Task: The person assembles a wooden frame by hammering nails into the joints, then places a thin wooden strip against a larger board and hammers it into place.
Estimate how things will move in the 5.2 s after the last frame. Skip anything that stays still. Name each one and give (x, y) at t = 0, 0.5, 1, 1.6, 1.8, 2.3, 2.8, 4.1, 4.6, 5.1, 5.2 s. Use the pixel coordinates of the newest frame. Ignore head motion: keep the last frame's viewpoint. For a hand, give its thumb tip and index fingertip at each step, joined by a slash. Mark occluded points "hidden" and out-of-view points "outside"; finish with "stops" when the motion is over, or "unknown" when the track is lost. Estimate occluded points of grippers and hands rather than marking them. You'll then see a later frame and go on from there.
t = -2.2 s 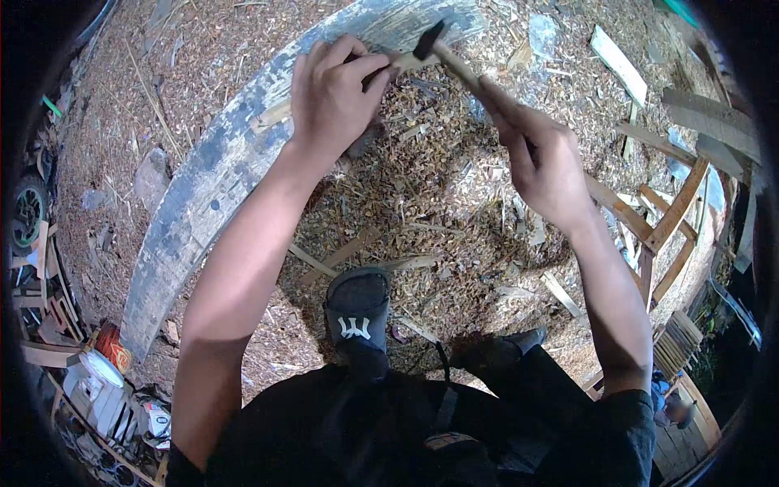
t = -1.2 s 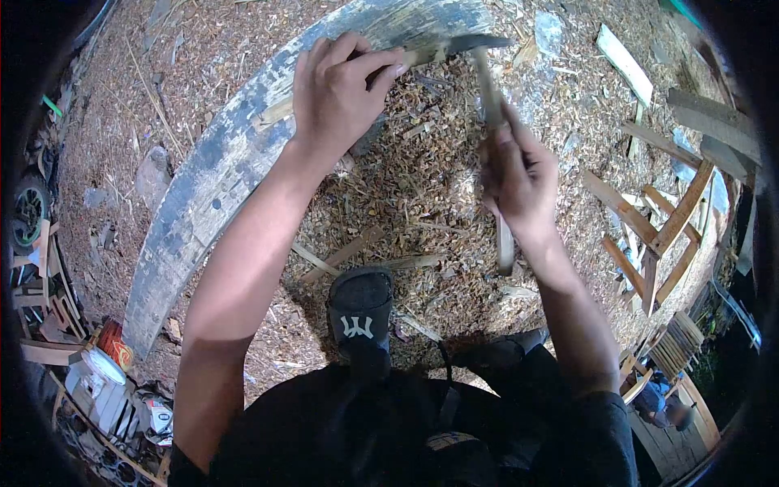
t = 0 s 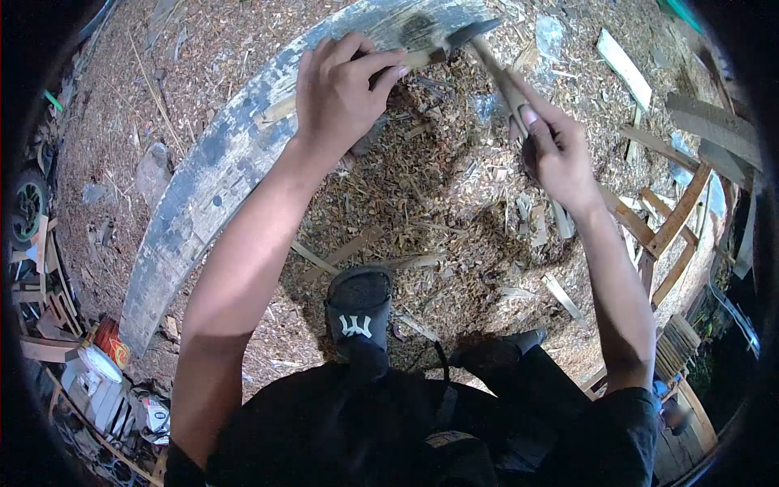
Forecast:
hammer with wooden handle: (519, 107) (524, 101) (512, 93) (504, 92) (517, 89) (524, 91) (509, 100) (529, 112) (516, 149) (519, 160) (519, 160)
right hand: (528, 115)/(508, 79) (527, 107)/(508, 72) (526, 108)/(500, 75) (530, 122)/(501, 85) (530, 113)/(503, 74) (530, 124)/(512, 91) (520, 130)/(499, 97) (532, 121)/(533, 83) (510, 146)/(508, 129) (436, 56)/(417, 66) (436, 57)/(418, 64)

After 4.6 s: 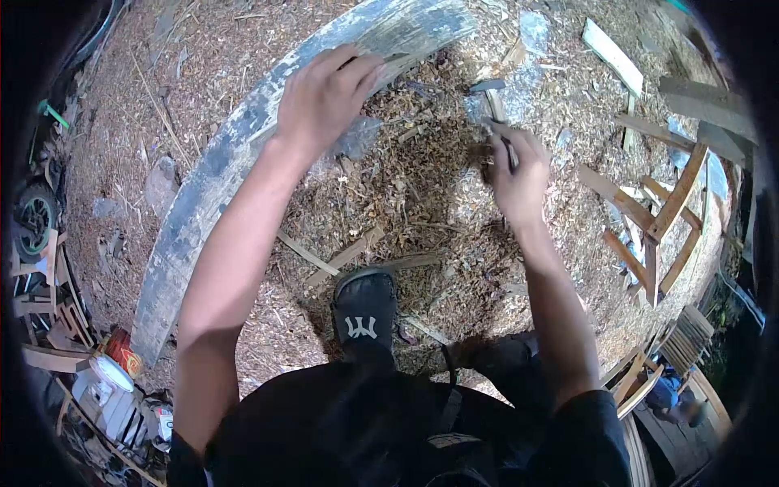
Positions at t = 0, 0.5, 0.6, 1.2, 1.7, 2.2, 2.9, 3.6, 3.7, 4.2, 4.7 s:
thin wooden strip: (335, 95) (336, 90) (336, 89) (347, 88) (341, 93) (341, 91) (346, 89) (355, 85) (354, 85) (353, 85) (346, 91)
left hand: (377, 72)/(373, 60) (382, 77)/(381, 59) (379, 76)/(380, 61) (383, 73)/(382, 64) (390, 76)/(382, 67) (389, 73)/(381, 64) (384, 74)/(377, 65) (393, 75)/(379, 64) (392, 74)/(379, 63) (380, 73)/(379, 61) (384, 80)/(380, 68)
right hand: (500, 140)/(497, 125) (419, 59)/(403, 71) (420, 60)/(404, 69) (422, 63)/(427, 73) (422, 67)/(417, 79) (421, 63)/(419, 73) (452, 90)/(455, 86) (455, 46)/(462, 38) (444, 68)/(446, 61) (411, 65)/(407, 73) (475, 111)/(485, 103)

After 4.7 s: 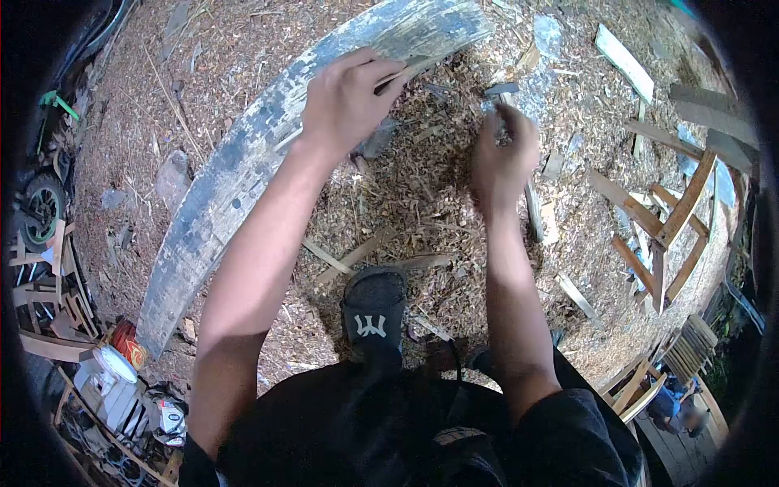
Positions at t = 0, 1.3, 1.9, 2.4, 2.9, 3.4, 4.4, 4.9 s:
hammer with wooden handle: (521, 156) (495, 126) (493, 124) (495, 123) (518, 137) stops
thin wooden strip: (363, 90) (357, 89) (357, 89) (359, 89) (342, 92) (355, 94) (350, 93) (348, 94)
right hand: (490, 114)/(500, 106) (499, 144)/(503, 101) (492, 142)/(504, 104) (493, 149)/(498, 105) (515, 143)/(522, 121) (422, 71)/(405, 83) (444, 68)/(418, 80) (434, 67)/(426, 88)

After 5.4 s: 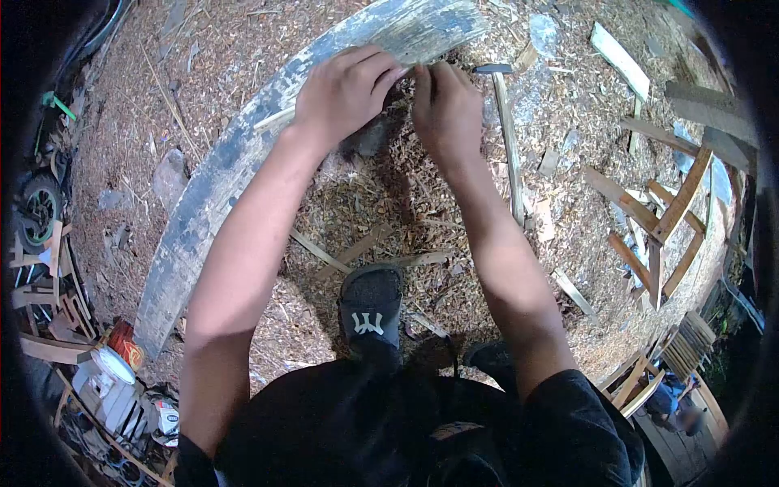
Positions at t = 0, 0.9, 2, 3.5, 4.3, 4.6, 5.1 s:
thin wooden strip: (346, 88) (388, 84) (405, 103) (489, 56) (507, 50) (502, 57) (516, 58)
left hand: (395, 73)/(391, 63) (401, 76)/(410, 71) (430, 98)/(446, 74) (496, 53)/(478, 43) (516, 51)/(493, 53) (505, 66)/(486, 51) (523, 63)/(507, 55)
right hand: (416, 71)/(423, 79) (438, 68)/(442, 63) (477, 72)/(455, 92) (527, 41)/(509, 53) (553, 44)/(539, 48) (546, 55)/(524, 65) (560, 63)/(552, 70)

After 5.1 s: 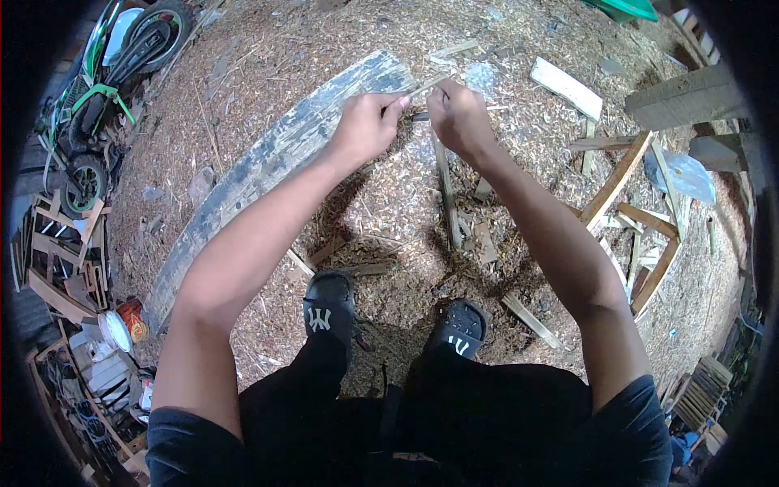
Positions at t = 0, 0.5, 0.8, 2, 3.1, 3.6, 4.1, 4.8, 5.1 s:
thin wooden strip: (403, 99) (412, 94) (416, 93) (418, 94) (420, 102) (425, 96) (433, 97) (419, 92) (416, 97)
left hand: (405, 101)/(403, 99) (416, 99)/(413, 100) (423, 91)/(417, 80) (423, 91)/(423, 118) (426, 104)/(426, 98) (429, 98)/(413, 108) (436, 94)/(422, 114) (424, 81)/(432, 106) (414, 72)/(435, 104)
right hand: (433, 92)/(437, 101) (444, 74)/(430, 88) (449, 70)/(437, 79) (447, 73)/(445, 89) (453, 73)/(445, 87) (455, 76)/(445, 75) (462, 65)/(452, 76) (444, 58)/(432, 66) (443, 60)/(434, 73)

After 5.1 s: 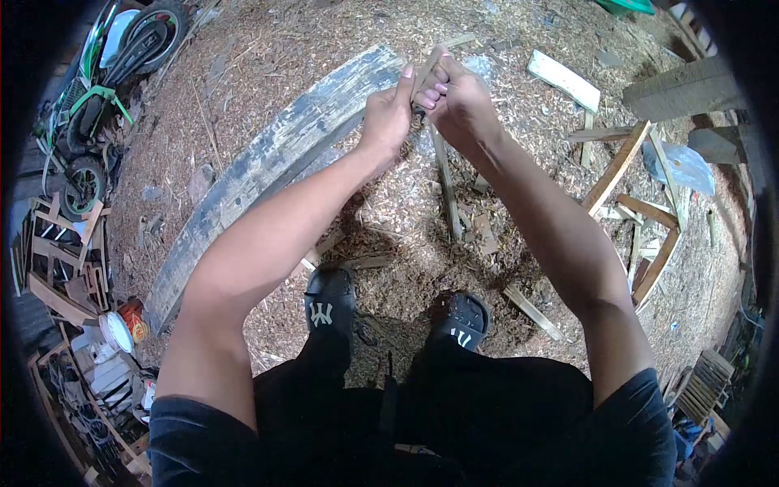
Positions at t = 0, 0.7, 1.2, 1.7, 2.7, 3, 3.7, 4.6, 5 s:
hammer with wooden handle: (444, 170) (444, 170) (444, 170) (444, 170) (444, 170) (444, 170) (446, 164) (465, 156) (458, 157)
thin wooden strip: (414, 89) (416, 65) (395, 104) (375, 101) (310, 118) (302, 127) (306, 126) (310, 123) (315, 119)
left hand: (412, 64)/(433, 95) (411, 35)/(434, 69) (373, 47)/(394, 59) (336, 59)/(355, 62) (275, 123)/(285, 133) (277, 137)/(284, 140) (302, 148)/(304, 132) (312, 127)/(309, 115) (317, 125)/(321, 113)
right hand: (440, 52)/(432, 65) (449, 56)/(447, 78) (457, 89)/(455, 101) (447, 92)/(438, 101) (377, 65)/(382, 65) (407, 91)/(412, 89) (426, 126)/(443, 133) (440, 126)/(452, 130) (434, 134)/(441, 122)

